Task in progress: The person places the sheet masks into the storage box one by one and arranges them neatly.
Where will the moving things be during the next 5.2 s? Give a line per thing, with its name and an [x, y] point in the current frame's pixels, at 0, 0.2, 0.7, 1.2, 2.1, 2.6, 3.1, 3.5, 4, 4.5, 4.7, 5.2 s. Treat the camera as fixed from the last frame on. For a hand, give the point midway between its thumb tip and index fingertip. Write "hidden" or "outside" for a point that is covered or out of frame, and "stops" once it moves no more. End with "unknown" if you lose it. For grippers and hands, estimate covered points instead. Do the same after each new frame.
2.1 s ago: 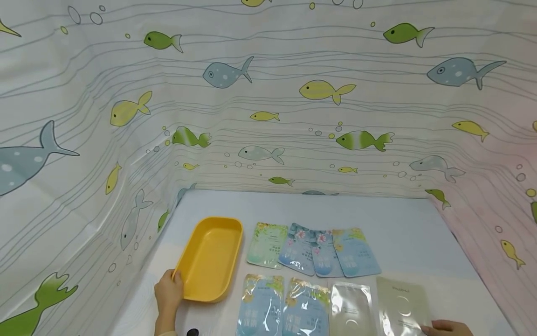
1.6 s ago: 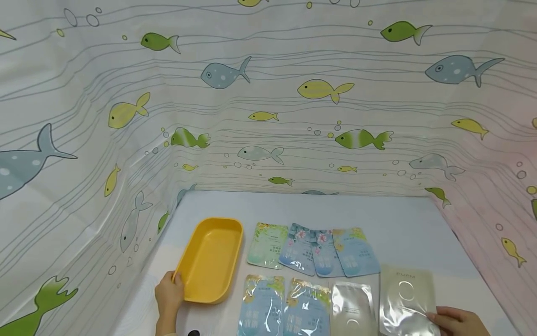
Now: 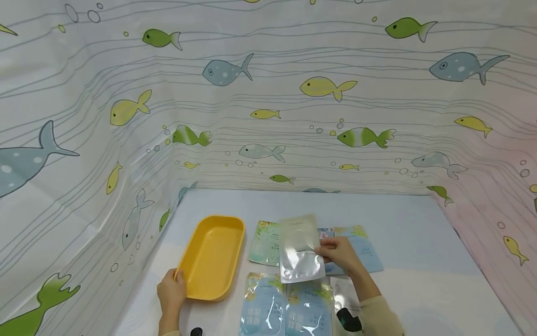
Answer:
silver-beige sheet mask packet: [300, 248] [289, 250] [270, 250] [249, 253] [223, 256] [217, 258] [219, 260] [216, 264] [215, 265] stops
right hand: [314, 248] [302, 247] [282, 246] [259, 249] [231, 256] [224, 258] [223, 260] [222, 267] [219, 266] stops

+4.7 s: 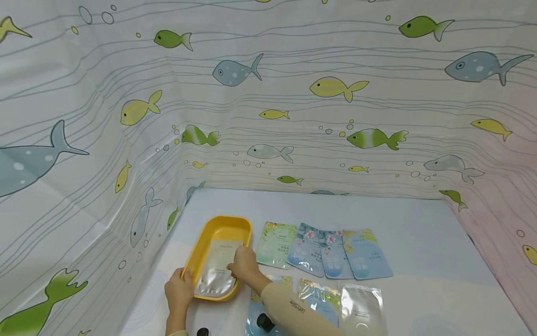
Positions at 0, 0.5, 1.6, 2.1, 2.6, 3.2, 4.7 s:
right hand: [225, 270] [222, 267] [266, 266] [285, 275] [305, 275] [330, 276] [371, 300]

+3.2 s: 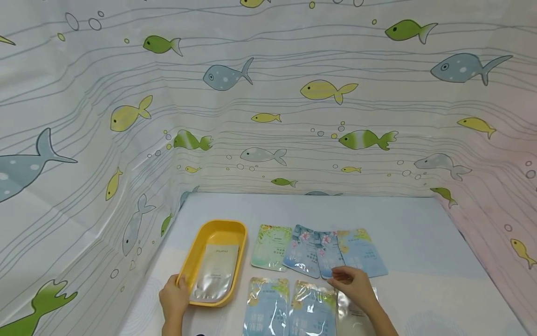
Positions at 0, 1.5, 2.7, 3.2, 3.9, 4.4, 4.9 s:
right hand: [326, 277] [367, 299] [370, 308] stops

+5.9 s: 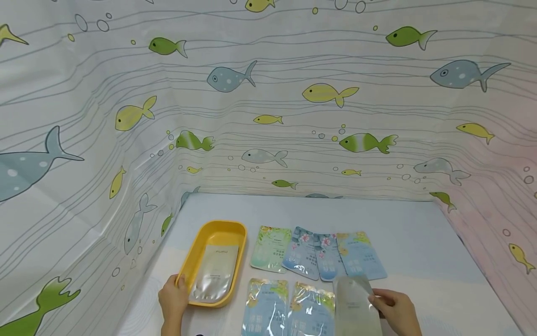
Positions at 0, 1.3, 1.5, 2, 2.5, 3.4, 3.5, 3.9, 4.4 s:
silver-beige sheet mask packet: [357, 312] [342, 297] [338, 295] [324, 290] [311, 283] [291, 276] [288, 274] [276, 273] [261, 275]
right hand: [367, 297] [348, 277] [344, 275] [331, 269] [317, 263] [296, 254] [293, 254] [281, 253] [267, 254]

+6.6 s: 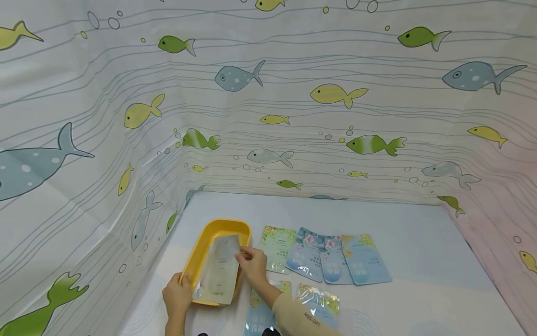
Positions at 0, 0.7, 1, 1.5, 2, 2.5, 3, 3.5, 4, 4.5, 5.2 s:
right hand: [231, 253] [225, 254] [226, 257] [224, 258] [224, 259] [223, 261] [223, 264] [235, 267] [249, 272] [261, 273] [280, 272]

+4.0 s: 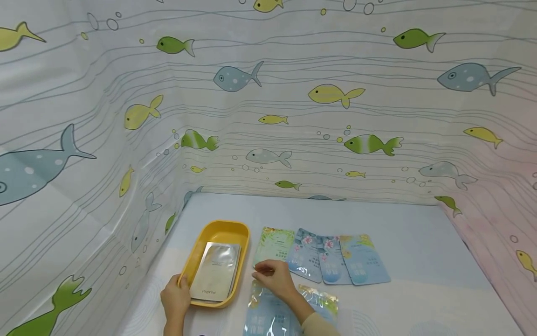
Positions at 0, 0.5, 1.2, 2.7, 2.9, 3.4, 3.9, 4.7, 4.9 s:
right hand: [249, 273] [261, 274] [279, 273] [318, 288] [323, 291] [331, 296] [329, 300] [331, 304] [330, 307]

